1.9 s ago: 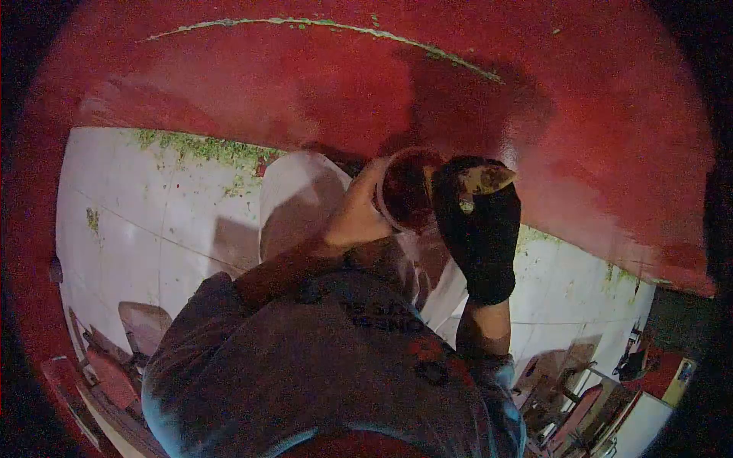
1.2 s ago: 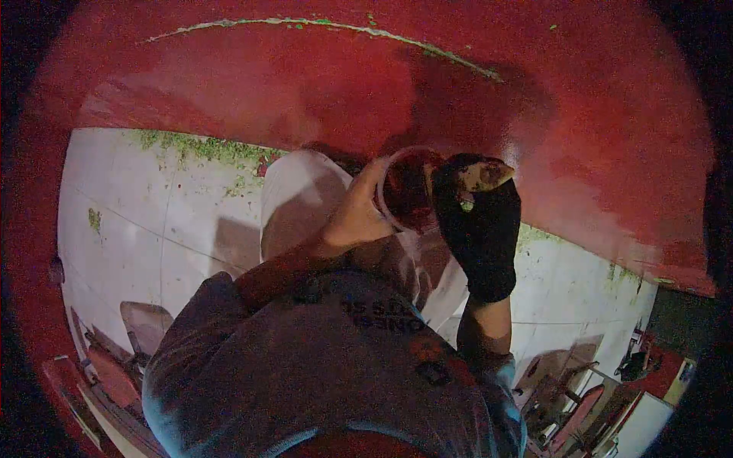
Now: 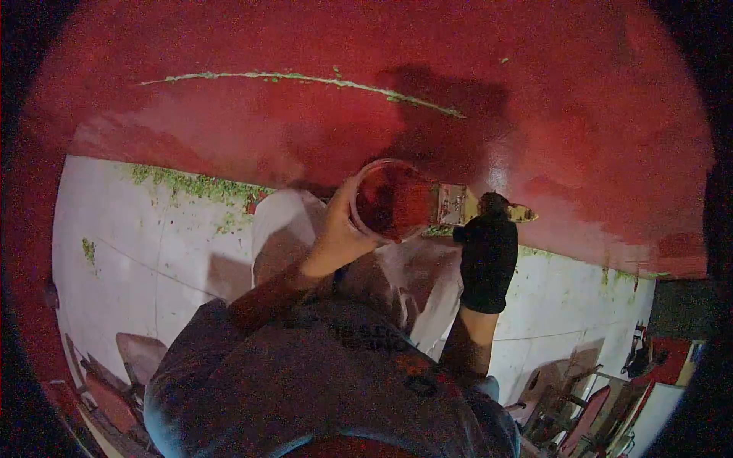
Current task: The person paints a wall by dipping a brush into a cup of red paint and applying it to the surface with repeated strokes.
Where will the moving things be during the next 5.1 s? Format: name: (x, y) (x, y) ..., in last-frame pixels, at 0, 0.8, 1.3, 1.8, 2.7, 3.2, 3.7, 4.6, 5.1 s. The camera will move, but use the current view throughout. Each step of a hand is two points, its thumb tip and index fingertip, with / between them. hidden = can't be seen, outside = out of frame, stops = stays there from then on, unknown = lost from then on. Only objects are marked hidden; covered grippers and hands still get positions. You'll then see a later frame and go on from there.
clear plastic cup of red paint: (389, 202) (356, 194) (297, 179) (294, 174) (294, 177) (303, 178) (299, 181) stops
paintbrush with yellow handle: (467, 207) (521, 211) (535, 200) (537, 189) (400, 187) (399, 178) (375, 170) (487, 162) (548, 224)
left hand: (398, 231)/(379, 168) (378, 225)/(343, 161) (325, 204)/(288, 162) (328, 203)/(278, 153) (326, 208)/(277, 158) (334, 210)/(285, 157) (330, 207)/(280, 161) (326, 205)/(277, 158) (331, 206)/(290, 162)
right hand: (468, 227)/(470, 206) (484, 203)/(498, 190) (393, 202)/(403, 173) (478, 200)/(489, 169) (417, 178)/(424, 157) (413, 174)/(427, 143) (373, 179)/(391, 145) (457, 173)/(470, 146) (437, 198)/(432, 182)

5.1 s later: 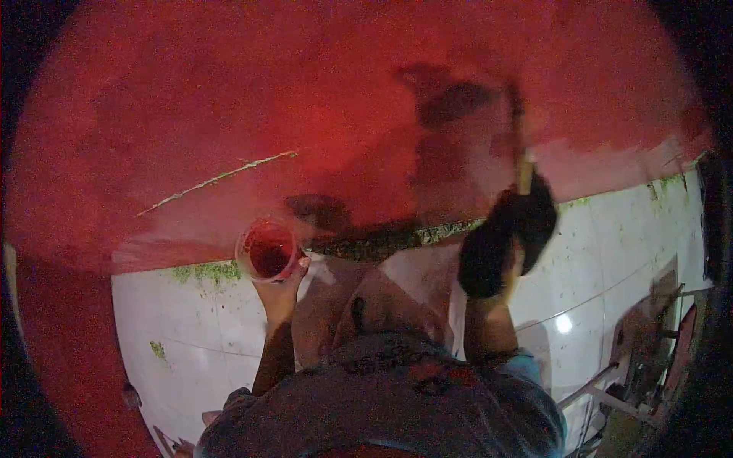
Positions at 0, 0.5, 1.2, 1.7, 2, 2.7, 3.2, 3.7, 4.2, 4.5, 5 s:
clear plastic cup of red paint: (269, 251) (279, 252) (320, 244) (314, 262) (297, 255) (278, 254) (276, 254) (295, 255) (298, 260) (307, 258) (293, 256)
paintbrush with yellow handle: (523, 183) (584, 188) (536, 179) (601, 176) (366, 235) (292, 232) (316, 209) (283, 249) (277, 256) (279, 256) (309, 228)
left hand: (305, 259)/(259, 236) (316, 256)/(277, 240) (341, 268)/(316, 254) (341, 296)/(319, 248) (323, 287)/(292, 242) (301, 280)/(264, 229) (296, 283)/(258, 233) (310, 280)/(279, 233) (307, 283)/(280, 236) (319, 299)/(287, 235) (309, 282)/(272, 239)
right hand: (382, 217)/(377, 202) (549, 203)/(550, 196) (532, 193)/(530, 183) (590, 180)/(585, 177) (376, 240)/(368, 224) (283, 228)/(298, 208) (329, 211)/(319, 191) (280, 237)/(281, 229) (270, 245)/(273, 239) (268, 250)/(272, 243) (306, 208)/(303, 196)

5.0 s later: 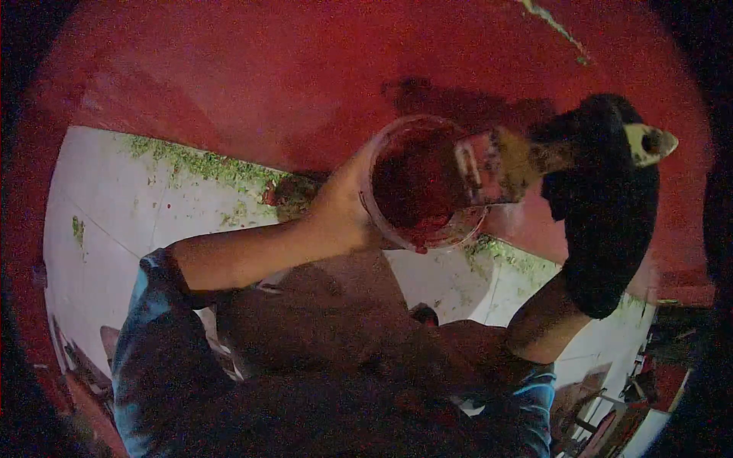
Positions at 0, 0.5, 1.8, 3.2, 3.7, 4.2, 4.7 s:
clear plastic cup of red paint: (426, 183) (418, 164) (410, 147) (341, 93) (257, 88) (248, 180) (256, 170)
paintbrush with yellow handle: (529, 160) (534, 141) (620, 114) (544, 83) (506, 53) (446, 36) (505, 80)
left hand: (414, 239)/(412, 132) (410, 220)/(408, 108) (405, 199)/(401, 114) (385, 155)/(307, 71) (317, 144)/(250, 84) (307, 233)/(264, 136) (291, 195)/(244, 141)
right hand: (568, 135)/(574, 118) (600, 113)/(580, 106) (664, 141)/(653, 126) (521, 126)/(546, 102) (493, 107)/(507, 60) (443, 88)/(452, 26) (548, 161)/(559, 135)

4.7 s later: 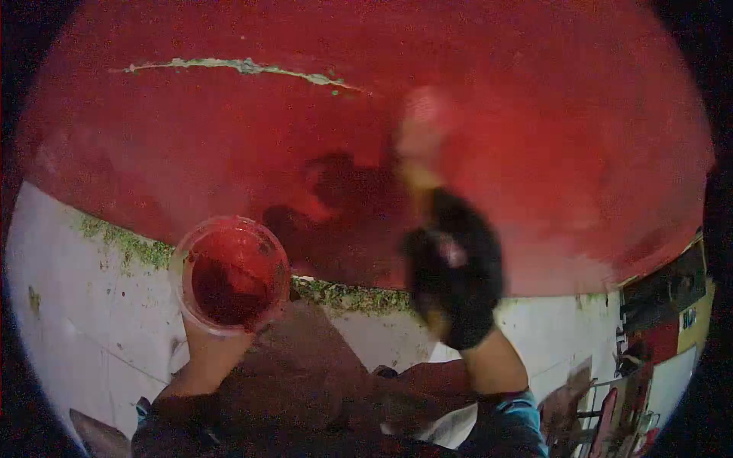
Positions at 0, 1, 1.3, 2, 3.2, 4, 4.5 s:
clear plastic cup of red paint: (231, 276) (399, 292) (373, 285) (400, 295) (375, 268) (379, 282) (381, 283)
paintbrush with yellow handle: (421, 189) (539, 206) (645, 181) (517, 172) (469, 230) (451, 252) (432, 249)
left hand: (264, 295)/(217, 250) (404, 331)/(381, 246) (366, 257)/(393, 260) (398, 309)/(403, 255) (377, 326)/(359, 223) (373, 331)/(369, 243) (387, 320)/(376, 235)
right hand: (459, 242)/(465, 222) (546, 228)/(554, 205) (633, 189)/(622, 178) (502, 224)/(501, 193) (518, 242)/(517, 196) (489, 245)/(491, 223) (488, 241)/(492, 224)

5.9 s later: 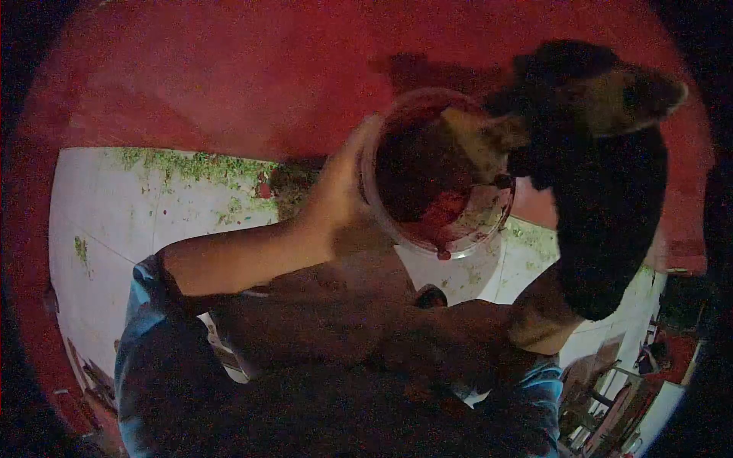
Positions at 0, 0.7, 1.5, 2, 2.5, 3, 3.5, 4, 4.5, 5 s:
clear plastic cup of red paint: (438, 173) (419, 125) (411, 127) (433, 162) (440, 247) (440, 274) (441, 295) (450, 294) (451, 274) (464, 269)
paintbrush with yellow handle: (518, 132) (555, 86) hidden hidden hidden hidden hidden outside hidden hidden
left hand: (421, 238)/(398, 116) (426, 235)/(378, 64) (434, 254)/(402, 71) (432, 279)/(431, 111) (429, 332)/(471, 193) (421, 359)/(449, 221) (401, 360)/(475, 255) (402, 314)/(471, 255) (417, 224)/(466, 239) (449, 323)/(494, 239)
right hand: (549, 141)/(538, 95) (601, 107)/(614, 56) unknown

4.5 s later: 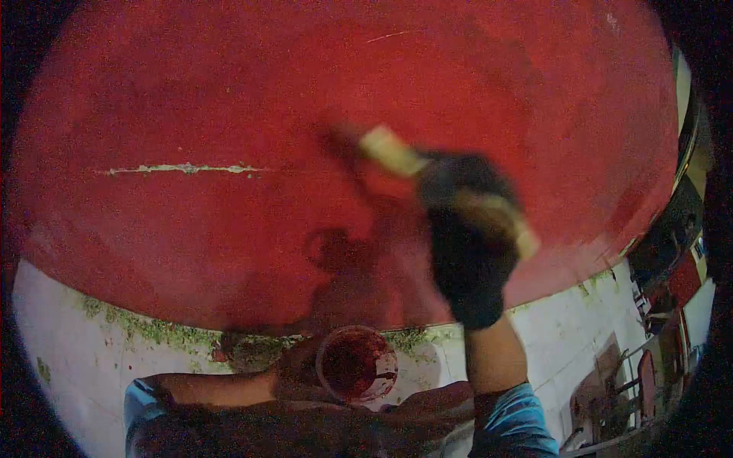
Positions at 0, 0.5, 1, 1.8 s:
paintbrush with yellow handle: (421, 169) (511, 89) (525, 55) (554, 129)
left hand: (322, 340)/(359, 342) (361, 388)/(376, 336) (355, 392)/(374, 341) (344, 341)/(373, 340)
right hand: (441, 174)/(443, 157) (524, 110)/(526, 102) (542, 74)/(544, 63) (570, 147)/(572, 139)

